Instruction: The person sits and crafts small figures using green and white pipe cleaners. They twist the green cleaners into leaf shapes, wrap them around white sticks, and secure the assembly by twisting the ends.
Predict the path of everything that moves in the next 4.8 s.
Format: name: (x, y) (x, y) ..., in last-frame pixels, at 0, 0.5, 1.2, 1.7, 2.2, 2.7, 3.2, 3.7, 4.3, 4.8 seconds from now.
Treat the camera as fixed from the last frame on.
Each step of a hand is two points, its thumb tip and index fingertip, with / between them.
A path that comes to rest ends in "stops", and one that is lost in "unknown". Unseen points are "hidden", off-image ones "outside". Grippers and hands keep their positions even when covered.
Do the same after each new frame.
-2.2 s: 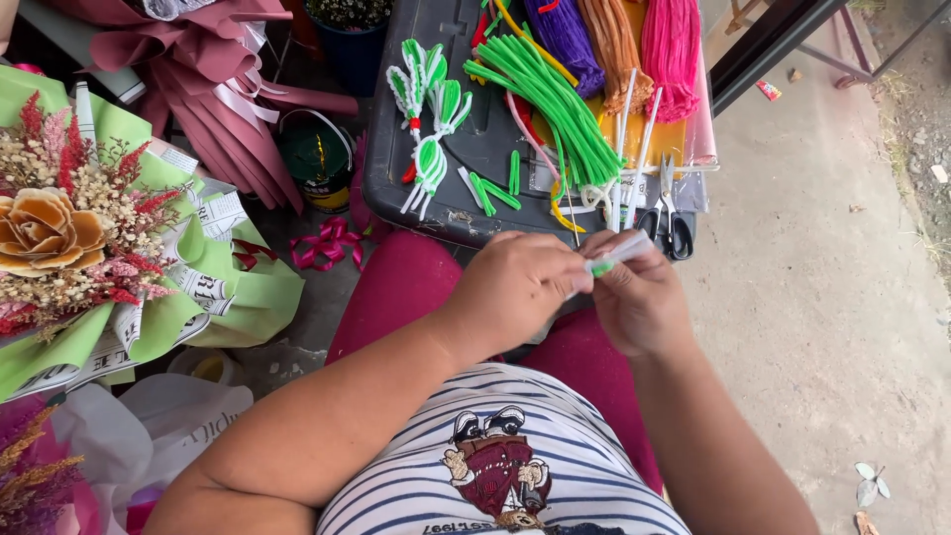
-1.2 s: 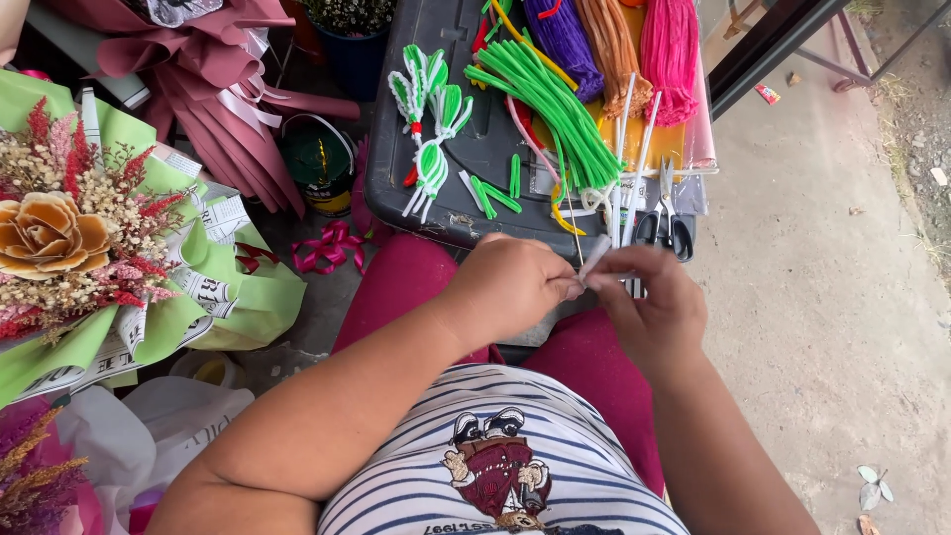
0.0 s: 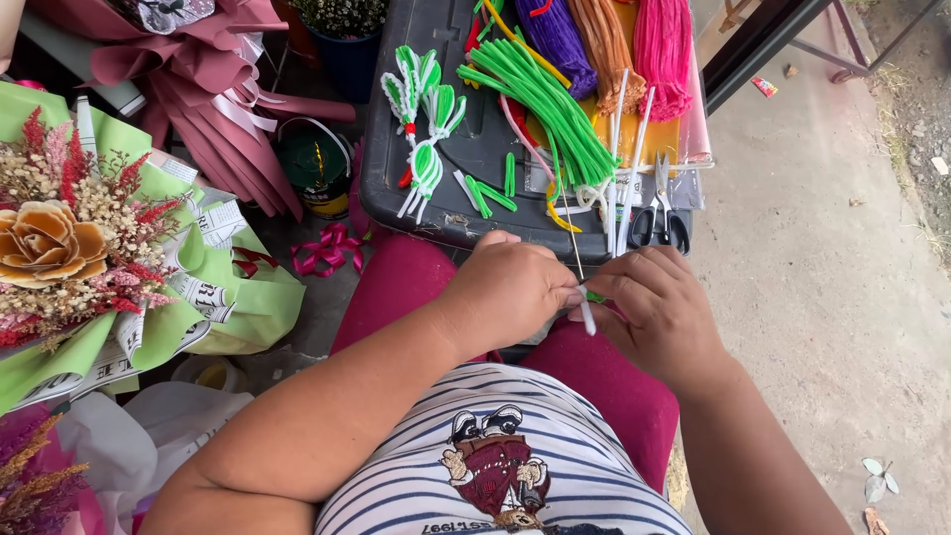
green and white pipe cleaner leaf: (588, 296) (592, 287) (583, 287) (586, 299) (592, 298) (588, 299) (570, 273) (552, 250) (591, 276) (590, 285)
left hand: (582, 290)/(575, 299) (579, 290)/(577, 291) (574, 283)/(563, 287) (568, 293)/(575, 309) (581, 298)/(571, 300) (574, 289)/(567, 293) (576, 313)/(573, 293) (576, 271)/(575, 281) (572, 297)/(569, 338) (564, 296)/(566, 328)
right hand: (575, 309)/(590, 291) (592, 293)/(608, 262) (585, 283)/(583, 277) (587, 303)/(581, 275) (594, 300)/(609, 278) (592, 295)/(593, 287) (570, 314)/(562, 311) (553, 289)/(540, 298) (593, 261)/(592, 267) (615, 249)/(604, 268)

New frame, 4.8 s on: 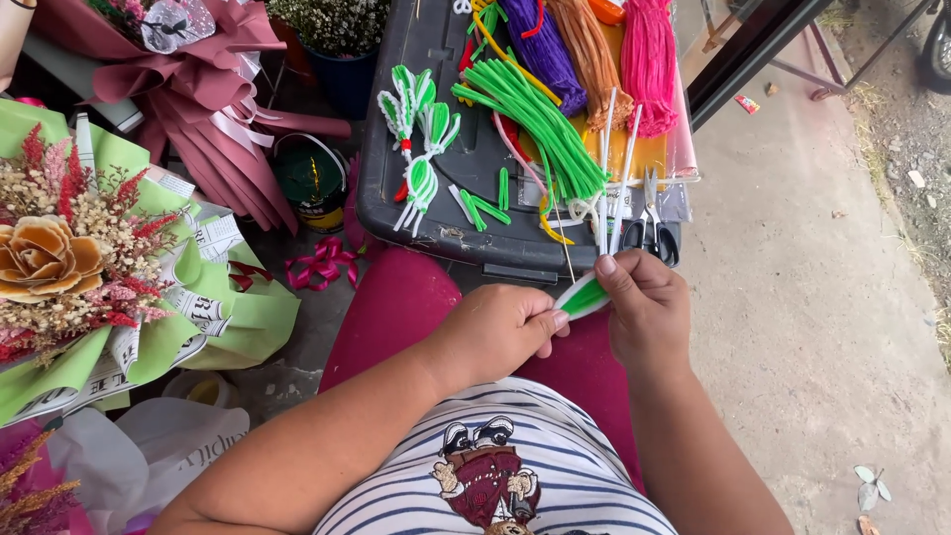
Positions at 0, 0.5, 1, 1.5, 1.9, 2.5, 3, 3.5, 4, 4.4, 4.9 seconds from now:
green and white pipe cleaner leaf: (584, 296) (590, 288) (548, 284) (498, 224) (381, 191) (407, 170) stops
folded green pipe cleaner: (473, 211) (473, 211) (473, 211) (473, 211) (473, 211) (473, 211) (473, 211) (473, 211) (485, 195) (495, 181) (508, 163)
folded green pipe cleaner: (492, 211) (492, 211) (492, 211) (492, 211) (492, 211) (492, 211) (492, 211) (492, 211) (492, 211) (492, 211) (517, 165)
left hand: (559, 306)/(562, 337) (561, 304)/(564, 338) (540, 303)/(537, 291) (482, 254)/(475, 239) (386, 215)/(375, 215) (417, 194)/(399, 192) (405, 195)/(393, 190) (410, 199)/(391, 181) (481, 212)/(489, 209) (487, 218)/(486, 220) (510, 167)/(510, 161)
right hand: (607, 260)/(597, 278) (570, 272)/(575, 300) (628, 279)/(557, 292) (541, 314)/(519, 330) (533, 320)/(516, 333) stops

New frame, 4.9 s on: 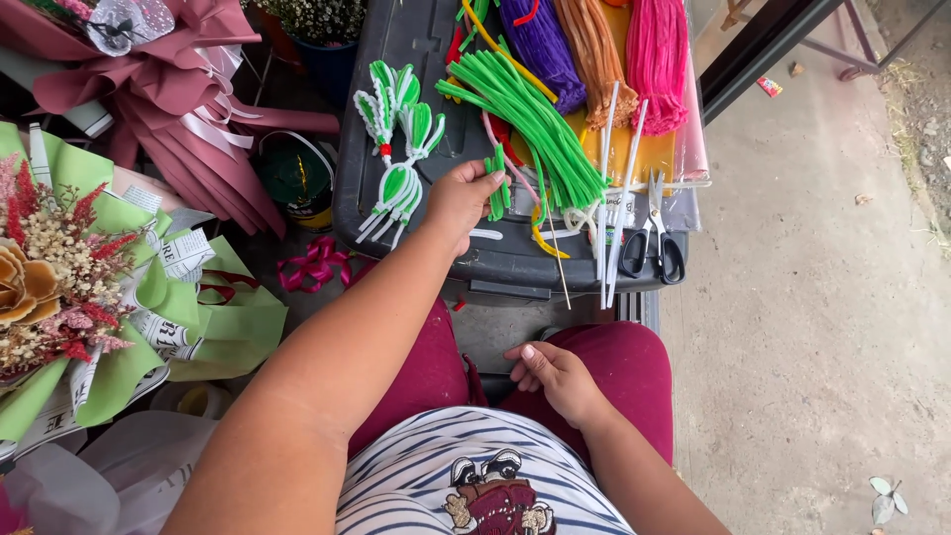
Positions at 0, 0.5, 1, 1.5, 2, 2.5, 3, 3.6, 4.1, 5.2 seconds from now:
folded green pipe cleaner: (492, 178) (515, 336) (491, 363) (513, 354) (508, 303) (523, 345) (528, 352) (514, 364) (506, 359) (512, 321)
folded green pipe cleaner: (501, 181) (523, 332) (497, 358) (571, 319) (598, 323) (594, 299) (567, 311) (522, 344) (515, 355) (514, 322)
left hand: (499, 176)/(499, 170) (524, 326)/(525, 312) (495, 347)/(491, 340) (500, 359)/(488, 352) (496, 310)/(506, 298) (525, 343)/(523, 335) (528, 347)/(529, 339) (533, 346)/(533, 333) (527, 333)/(523, 327) (522, 292)/(517, 283)
right hand: (526, 347)/(508, 355) (526, 344)/(517, 341) (515, 371)/(520, 372) (591, 318)/(597, 301) (622, 310)/(627, 292) (624, 285)/(647, 269) (584, 300)/(598, 277) (542, 328)/(538, 304) (537, 323)/(535, 317) (522, 334)/(500, 354)

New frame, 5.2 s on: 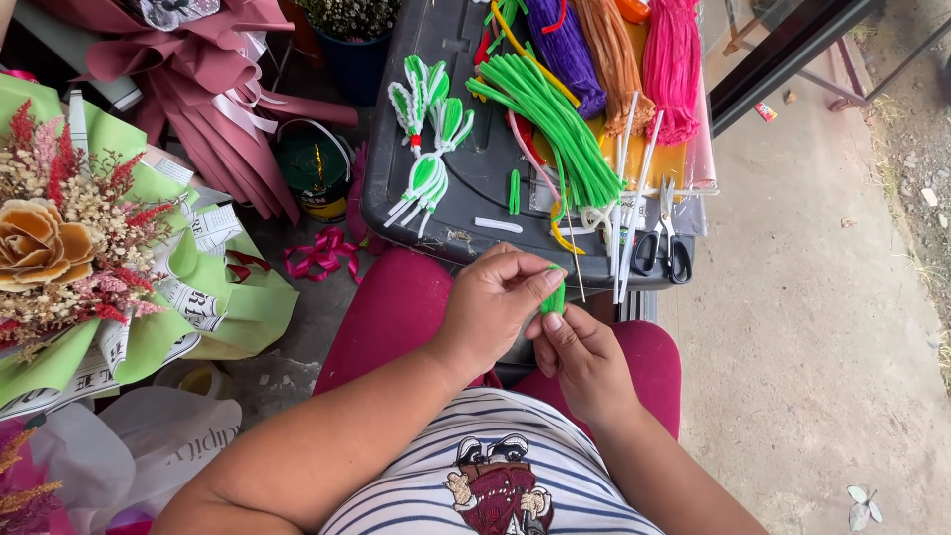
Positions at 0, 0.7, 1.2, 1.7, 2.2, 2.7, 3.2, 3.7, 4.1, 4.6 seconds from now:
folded green pipe cleaner: (551, 296) (530, 283) (512, 275) (432, 236) (459, 250) (533, 286) (547, 317) (547, 310) (549, 310) (544, 262)
folded green pipe cleaner: (556, 296) (534, 283) (515, 275) (435, 236) (461, 250) (535, 286) (550, 317) (550, 310) (553, 310) (547, 262)
folded green pipe cleaner: (514, 192) (514, 192) (514, 192) (514, 192) (516, 194) (566, 244) (600, 251) (562, 280) (563, 299) (552, 257)
left hand: (558, 272)/(552, 265) (542, 263)/(538, 263) (524, 268)/(531, 260) (435, 212)/(447, 204) (464, 227)/(472, 220) (548, 264)/(552, 260) (568, 297)/(572, 295) (564, 288)/(565, 293) (565, 283)/(568, 287) (558, 250)/(555, 239)
right hand: (551, 314)/(529, 332) (531, 306)/(536, 303) (510, 296)/(495, 297) (487, 227)/(490, 215) (518, 205)/(528, 181) (562, 261)/(573, 213) (628, 229)/(649, 213) (569, 271)/(581, 250) (570, 271)/(564, 263) (548, 271)/(521, 254)

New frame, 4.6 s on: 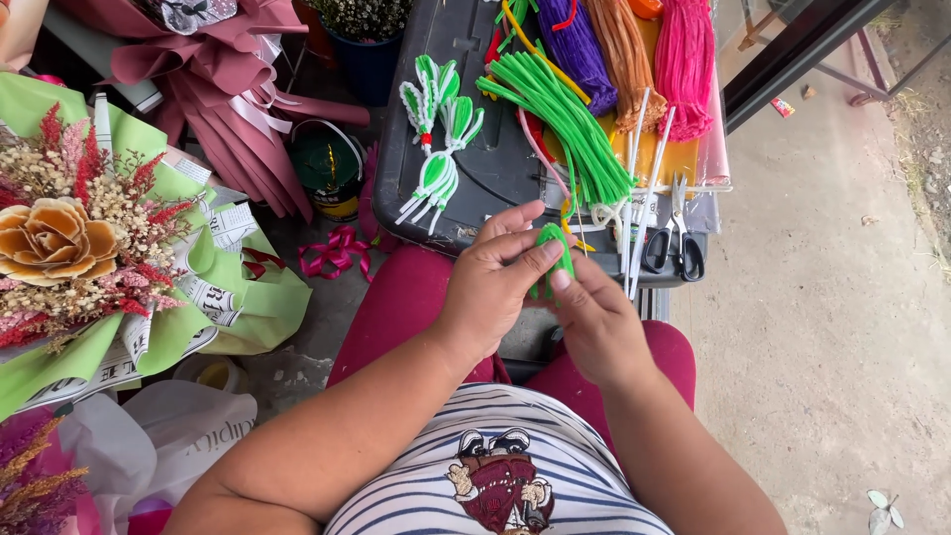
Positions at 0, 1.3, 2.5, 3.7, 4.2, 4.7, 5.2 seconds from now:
folded green pipe cleaner: (551, 260) (504, 257) (548, 286) (543, 275) (563, 282) (568, 281) (573, 295)
folded green pipe cleaner: (554, 260) (506, 257) (550, 286) (546, 274) (566, 280) (571, 279) (576, 294)
folded green pipe cleaner: (559, 256) (513, 255) (552, 283) (548, 272) (569, 280) (574, 279) (580, 293)
long white pipe cleaner: (626, 235) (621, 233) (709, 378) (595, 358) (600, 326) (586, 304) (591, 312)
left hand: (565, 248)/(563, 237) (511, 237)/(527, 237) (557, 269)/(569, 270) (547, 266)/(557, 265) (567, 282)/(568, 285) (568, 281)/(572, 280) (582, 296)/(586, 296)
right hand: (555, 269)/(528, 252) (613, 288)/(628, 271) (592, 301)/(608, 304) (561, 323)/(572, 315) (568, 301)/(575, 299) (571, 302)/(577, 300) (571, 321)/(600, 254)

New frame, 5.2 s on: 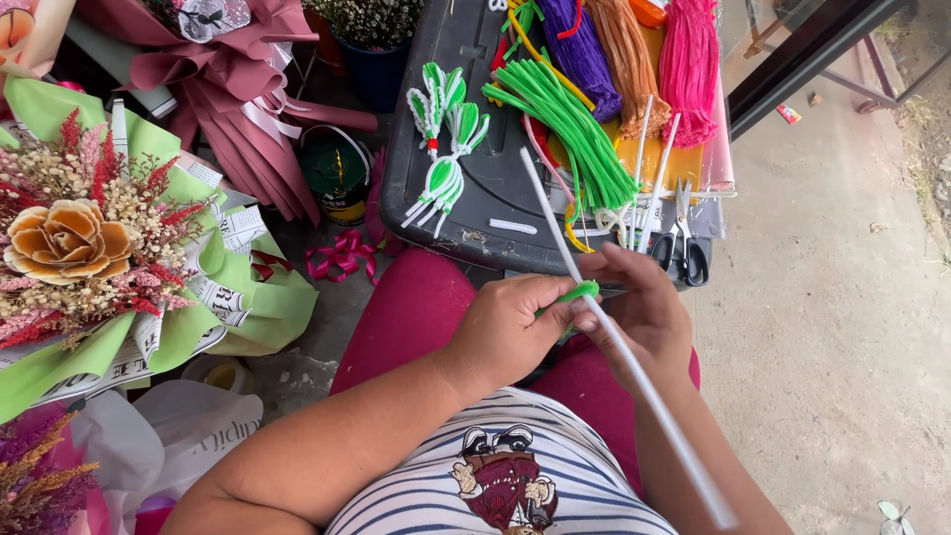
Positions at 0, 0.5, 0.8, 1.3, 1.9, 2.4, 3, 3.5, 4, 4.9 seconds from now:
folded green pipe cleaner: (578, 293) (584, 299) (581, 300) (562, 320) (562, 346) (579, 320) (554, 361) (578, 305) (570, 278) (566, 282)
folded green pipe cleaner: (581, 291) (587, 298) (584, 298) (565, 320) (567, 348) (580, 320) (556, 364) (580, 305) (571, 278) (569, 282)
folded green pipe cleaner: (584, 290) (590, 298) (587, 297) (568, 319) (573, 349) (582, 320) (559, 366) (582, 305) (574, 278) (572, 282)
long white pipe cleaner: (596, 311) (596, 311) (599, 298) (602, 296) (598, 304) (603, 319) (606, 331) (603, 275) (587, 245) (582, 246)
left hand: (586, 293)/(591, 294) (589, 300)/(596, 298) (586, 301)/(595, 299) (581, 317)/(589, 318) (595, 315)/(605, 322) (573, 326)/(560, 330) (585, 348)/(589, 368) (591, 280)/(593, 283) (582, 244)/(583, 239) (583, 246)/(578, 236)
right hand: (576, 318)/(605, 253) (576, 320)/(589, 266) (587, 307)/(610, 266) (575, 304)/(616, 257) (591, 318)/(607, 306) (594, 312)/(592, 315) (604, 338)/(605, 327) (626, 288)/(616, 289) (592, 265)/(576, 276) (563, 275)/(544, 287)

